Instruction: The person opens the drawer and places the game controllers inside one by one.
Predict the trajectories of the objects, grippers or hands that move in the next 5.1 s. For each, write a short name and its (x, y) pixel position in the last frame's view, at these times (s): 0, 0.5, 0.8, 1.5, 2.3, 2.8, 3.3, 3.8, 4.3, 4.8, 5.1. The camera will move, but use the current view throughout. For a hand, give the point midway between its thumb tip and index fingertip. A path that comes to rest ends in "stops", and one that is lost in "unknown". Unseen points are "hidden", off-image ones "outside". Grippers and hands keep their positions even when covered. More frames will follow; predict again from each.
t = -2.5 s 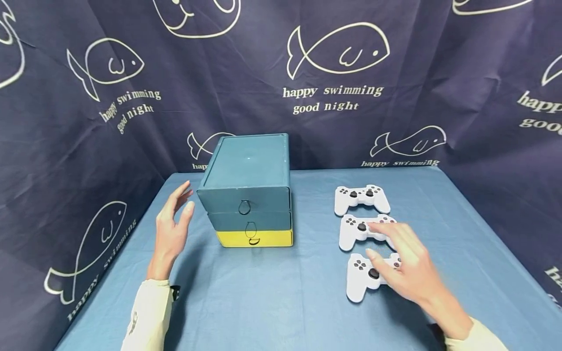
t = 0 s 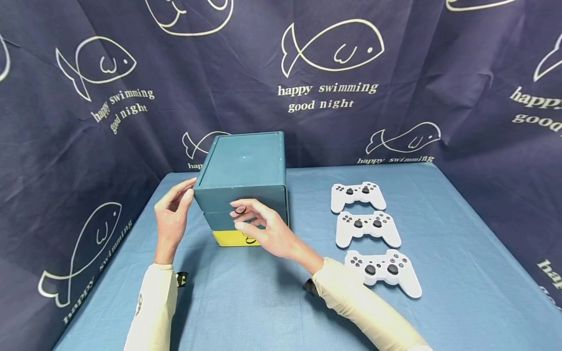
teal drawer with ring pull: (241, 199) (241, 199) (241, 198) (241, 203) (238, 212) (237, 219) (236, 227) (234, 234) (233, 240) (232, 245) (232, 245)
right hand: (238, 215) (238, 217) (239, 219) (240, 223) (238, 237) (237, 248) (236, 260) (235, 271) (233, 280) (232, 286) (232, 286)

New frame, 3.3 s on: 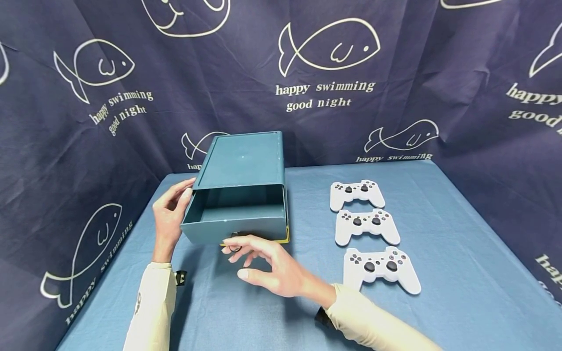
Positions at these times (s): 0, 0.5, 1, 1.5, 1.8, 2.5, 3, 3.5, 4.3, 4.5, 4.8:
teal drawer with ring pull: (235, 226) (234, 233) (233, 239) stops
right hand: (235, 258) (234, 270) (232, 278) (232, 284) (232, 284) (255, 294) (296, 293) (330, 260) (381, 218) (389, 210) (394, 202)

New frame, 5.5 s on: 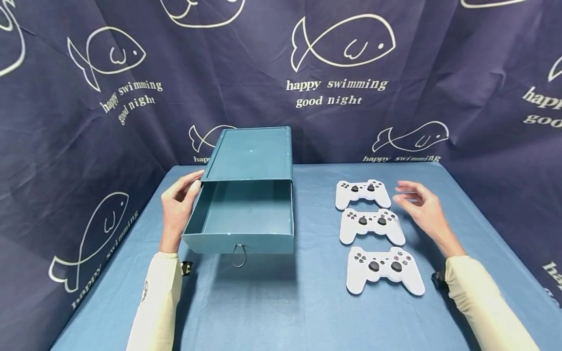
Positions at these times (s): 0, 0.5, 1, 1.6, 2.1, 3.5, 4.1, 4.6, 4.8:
right hand: (402, 191) (397, 189) (393, 188) (391, 191) (386, 191) (382, 191) (385, 192) (388, 192) (390, 193)

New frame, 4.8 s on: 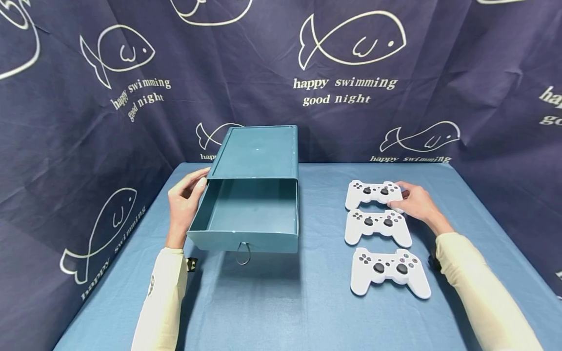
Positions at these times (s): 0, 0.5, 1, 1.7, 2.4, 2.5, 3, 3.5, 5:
white game controller: (374, 194) (377, 192) (376, 190) (373, 186) (363, 180) (360, 180) (335, 182) (311, 182) (267, 187)
right hand: (397, 194) (402, 193) (401, 190) (400, 188) (394, 181) (391, 180) (366, 180) (341, 180) (299, 183)

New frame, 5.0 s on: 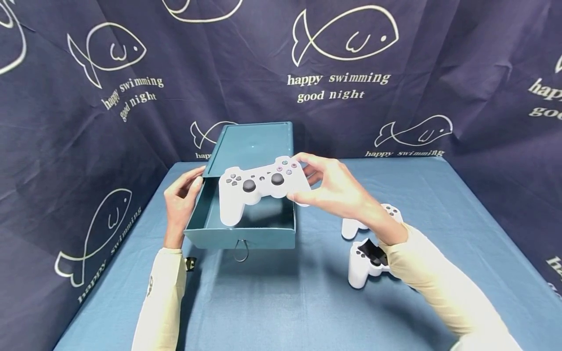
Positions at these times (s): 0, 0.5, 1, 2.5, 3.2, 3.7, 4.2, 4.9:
white game controller: (263, 184) (252, 187) (247, 189) (248, 198) (247, 200) (246, 201) (246, 202) (241, 211)
right hand: (295, 180) (284, 181) (275, 184) (270, 197) (270, 200) (268, 200) (270, 199) (272, 195)

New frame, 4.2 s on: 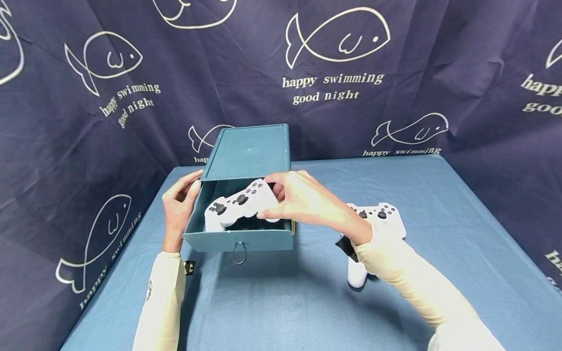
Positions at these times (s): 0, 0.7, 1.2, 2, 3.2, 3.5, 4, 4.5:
right hand: (266, 200) (268, 197) (270, 203) (271, 237) (247, 270) (241, 270) (235, 268) (235, 267)

